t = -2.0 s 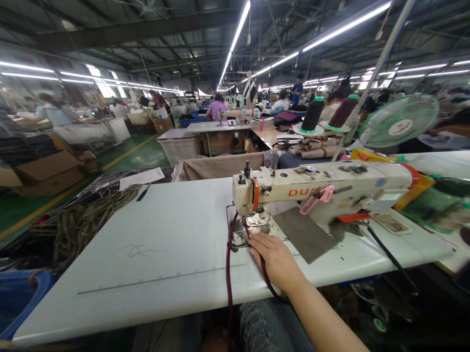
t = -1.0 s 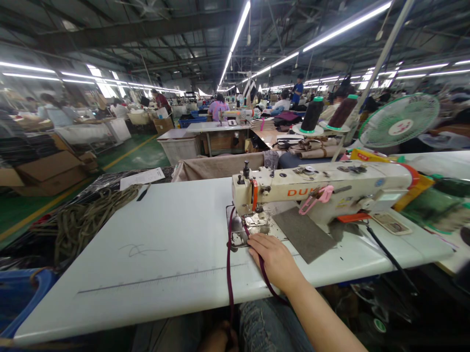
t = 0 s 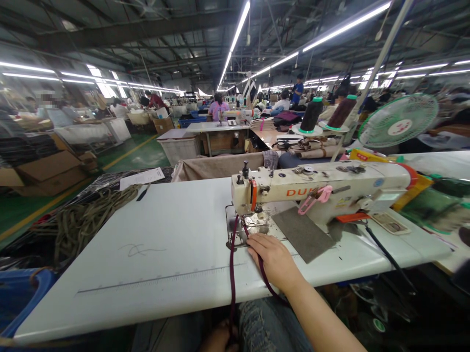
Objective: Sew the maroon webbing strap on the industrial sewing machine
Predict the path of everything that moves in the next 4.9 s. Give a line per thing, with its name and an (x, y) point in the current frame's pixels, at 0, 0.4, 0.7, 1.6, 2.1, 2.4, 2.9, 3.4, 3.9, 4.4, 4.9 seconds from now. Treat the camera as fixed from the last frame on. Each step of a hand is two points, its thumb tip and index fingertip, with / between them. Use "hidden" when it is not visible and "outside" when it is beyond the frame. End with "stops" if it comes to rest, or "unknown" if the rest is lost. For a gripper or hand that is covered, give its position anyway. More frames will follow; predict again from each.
maroon webbing strap: (235, 227) (234, 226) (229, 224) (226, 222) (223, 221) (224, 220) (224, 222) (247, 235) (250, 240) stops
left hand: (239, 346)/(238, 338) (238, 331)/(238, 337) (237, 334)/(234, 343) (223, 346)/(230, 333) (222, 349)/(230, 336) (223, 349)/(230, 339) outside/(226, 348) (268, 272)/(258, 263) (259, 265)/(254, 274) (210, 283)/(210, 297) outside
right hand: (249, 248)/(245, 242) (249, 248)/(244, 242) (249, 248)/(245, 242) (249, 249)/(244, 242) (249, 248)/(244, 242) (248, 249)/(244, 242) (249, 249)/(244, 242) (256, 249)/(247, 241) (267, 242)/(256, 238) (267, 243)/(257, 240) (274, 241)/(267, 237)

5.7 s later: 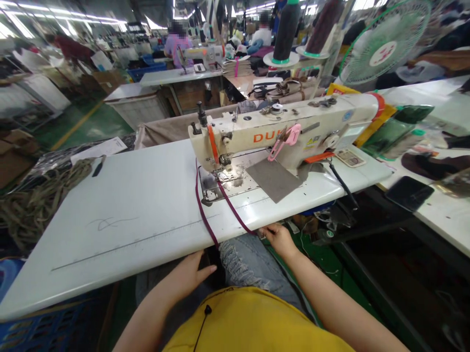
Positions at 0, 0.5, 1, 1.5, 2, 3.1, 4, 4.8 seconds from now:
maroon webbing strap: (223, 193) (223, 193) (217, 187) (208, 186) (199, 186) (196, 180) (192, 184) (188, 180)
right hand: (261, 229)/(259, 230) (299, 251)/(302, 255) (260, 246)/(245, 250) (232, 236)/(229, 202) (221, 200)/(216, 194) stops

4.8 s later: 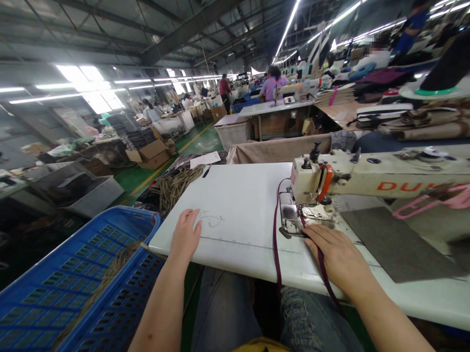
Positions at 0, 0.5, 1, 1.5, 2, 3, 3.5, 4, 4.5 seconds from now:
maroon webbing strap: (277, 207) (276, 206) (276, 207) (277, 208) (273, 209) (293, 215) (287, 213) stops
loose dark thread scraps: (209, 219) (214, 233) hidden hidden hidden hidden hidden hidden hidden
left hand: (199, 219)/(198, 209) (227, 244)/(227, 224) (182, 303)/(179, 289) (279, 307)/(280, 286) (288, 322)/(289, 292) (295, 328)/(297, 307) (288, 244)/(284, 237) (291, 239)/(285, 227) (292, 242)/(287, 229)

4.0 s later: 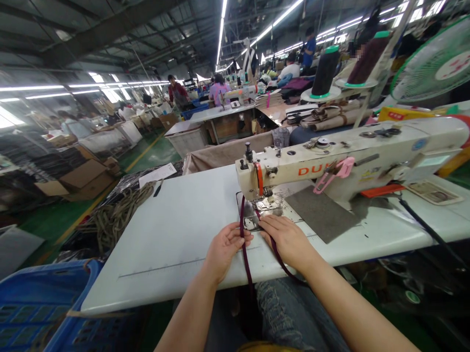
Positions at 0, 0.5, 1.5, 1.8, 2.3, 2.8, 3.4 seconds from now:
maroon webbing strap: (242, 210) (241, 210) (240, 213) (231, 213) (228, 213) (245, 219) (246, 215)
left hand: (246, 237)/(242, 226) (247, 240)/(243, 227) (244, 239)/(242, 222) (226, 226)/(232, 220) (215, 330)/(241, 300) (244, 328)/(249, 321) (277, 261)/(274, 267)

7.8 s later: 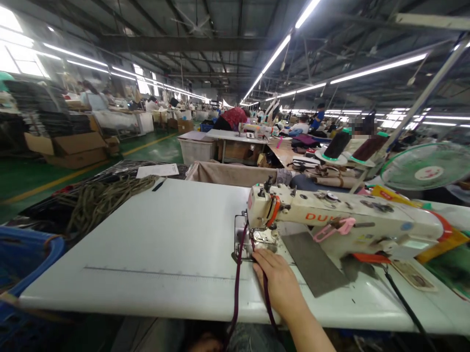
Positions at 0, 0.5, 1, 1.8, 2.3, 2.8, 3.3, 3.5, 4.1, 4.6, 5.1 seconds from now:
maroon webbing strap: (243, 238) (241, 236) (237, 234) (234, 238) (233, 234) (237, 246) (238, 239) (237, 241) (227, 244) (226, 243) (224, 240)

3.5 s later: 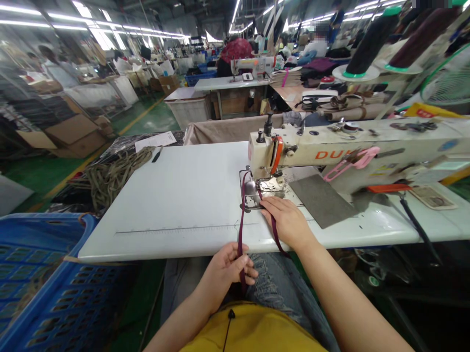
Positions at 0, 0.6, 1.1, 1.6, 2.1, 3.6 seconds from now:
maroon webbing strap: (243, 194) (234, 198) (232, 197) (230, 195) (230, 194) (228, 183)
left hand: (248, 253)/(246, 251) (221, 249)/(224, 247) (223, 246)/(222, 256) (221, 246)/(221, 252) (217, 235)/(215, 242) (244, 268)/(242, 274)

